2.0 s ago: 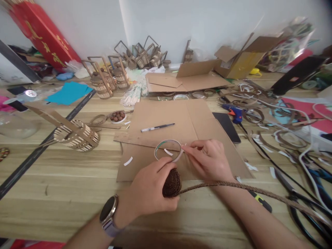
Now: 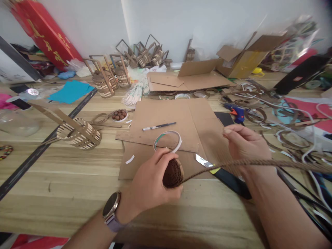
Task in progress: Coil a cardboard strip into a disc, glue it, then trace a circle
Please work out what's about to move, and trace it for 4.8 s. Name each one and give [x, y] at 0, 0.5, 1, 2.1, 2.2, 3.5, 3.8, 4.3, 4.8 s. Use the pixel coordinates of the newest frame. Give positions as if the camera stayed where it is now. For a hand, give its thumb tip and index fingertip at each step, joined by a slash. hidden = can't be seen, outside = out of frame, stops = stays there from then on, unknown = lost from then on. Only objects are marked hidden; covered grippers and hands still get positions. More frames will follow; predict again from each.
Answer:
short piece of white tape: [226, 129] [189, 162] [189, 163] [182, 160] [182, 160] [182, 169] [182, 168] [178, 163] [179, 164]
left hand: [176, 186]/[178, 159] [178, 183]/[181, 157] [178, 183]/[181, 157] [178, 184]/[179, 157] [179, 184]/[179, 158] [177, 187]/[184, 165] [176, 184]/[182, 162] [171, 180]/[177, 157] [172, 181]/[180, 158]
right hand: [220, 129]/[222, 132] [192, 160]/[190, 161] [189, 162]/[189, 163] [181, 164]/[182, 162] [181, 164]/[181, 161] [183, 174]/[171, 148] [182, 181]/[170, 152] [185, 166]/[182, 171] [183, 166]/[182, 171]

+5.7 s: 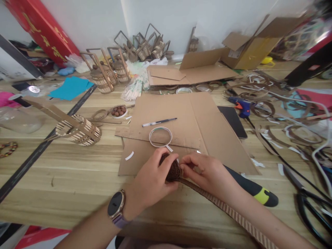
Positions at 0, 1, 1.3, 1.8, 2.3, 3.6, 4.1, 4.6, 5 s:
short piece of white tape: [178, 161] [178, 160] [179, 160] [177, 159] [179, 160] [177, 159] [178, 159] [233, 130] [273, 126]
right hand: [183, 165]/[182, 171] [182, 163]/[184, 169] [189, 159]/[187, 165] [183, 163]/[183, 169] [186, 162]/[186, 168] [184, 163]/[182, 168] [184, 163]/[185, 170] [239, 132]/[237, 135] [279, 132]/[274, 132]

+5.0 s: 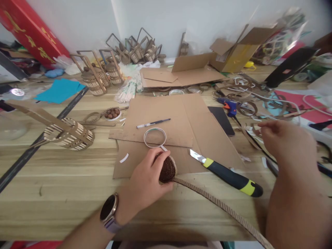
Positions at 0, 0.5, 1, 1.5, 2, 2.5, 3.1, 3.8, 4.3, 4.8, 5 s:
coiled cardboard strip disc: [167, 169] [166, 167] [161, 162] [172, 174] [176, 178] [180, 183] [177, 169] [180, 159] [185, 152] [191, 145] [194, 145]
woven cardboard basket with handle: [70, 134] [70, 134] [70, 134] [70, 134] [70, 134] [70, 134] [70, 134] [65, 132] [94, 141] [136, 153] [163, 163]
left hand: [164, 179]/[169, 153] [164, 176]/[168, 151] [164, 171]/[163, 147] [173, 181]/[179, 159] [175, 184]/[183, 157] [176, 188]/[187, 165] [174, 177]/[185, 161] outside unknown
right hand: [261, 128]/[256, 129] [251, 124]/[248, 124] [193, 177]/[198, 174] [188, 166]/[192, 165] [184, 168]/[189, 167] [180, 173]/[187, 171] [178, 164]/[182, 167] [186, 150]/[189, 153] [193, 143]/[194, 146] [198, 140]/[202, 141] [200, 137]/[195, 133]

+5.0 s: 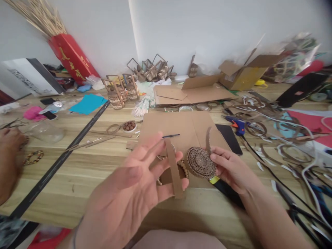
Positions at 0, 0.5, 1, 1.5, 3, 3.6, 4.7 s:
coiled cardboard strip disc: [201, 163] [180, 176] [180, 176] [179, 176] [201, 157] [193, 157] [182, 164]
woven cardboard basket with handle: [174, 176] [179, 180] [181, 182] [180, 182] hidden [105, 144] [106, 142]
left hand: [143, 161]/[163, 136] [165, 180]/[163, 155] [176, 190]/[173, 158] [178, 188]/[177, 160] unknown
right hand: [205, 157]/[201, 151] [192, 164]/[188, 151] [188, 165]/[186, 150] [188, 165]/[185, 150] [209, 151]/[206, 141] [203, 151]/[202, 141] [188, 162]/[189, 170]

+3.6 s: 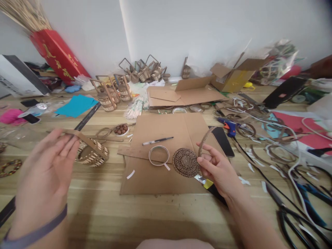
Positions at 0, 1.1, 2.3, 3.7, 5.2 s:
coiled cardboard strip disc: [186, 163] [175, 170] [171, 171] [170, 170] [176, 179]
large black scissors: [282, 207] [282, 207] [282, 207] [282, 207] [286, 213]
left hand: [70, 143]/[61, 135] [169, 174]/[177, 157] [167, 175]/[173, 158] [168, 173]/[177, 162] [177, 174]/[181, 167]
right hand: [196, 156]/[195, 145] [181, 167]/[183, 175] [176, 171]/[176, 177] [176, 172]/[176, 178] [300, 236]/[301, 232]

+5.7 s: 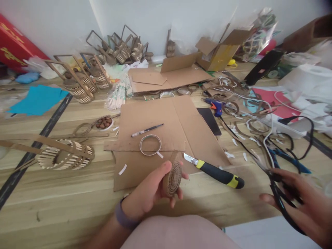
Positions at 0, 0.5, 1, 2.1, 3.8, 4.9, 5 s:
coiled cardboard strip disc: [173, 179] [162, 192] [162, 199] [162, 200] [160, 172] [159, 160] [151, 155]
large black scissors: [272, 178] [236, 181] [222, 178] [221, 178] [253, 178] stops
left hand: [171, 162]/[183, 166] [168, 169]/[183, 195] [174, 177]/[187, 212] [174, 180]/[182, 215] [170, 177]/[167, 156] [167, 168]/[160, 141] [161, 163]/[152, 140]
right hand: [253, 189]/[260, 174] [207, 174]/[214, 191] [223, 198]/[215, 194] [245, 191]/[216, 194] unknown

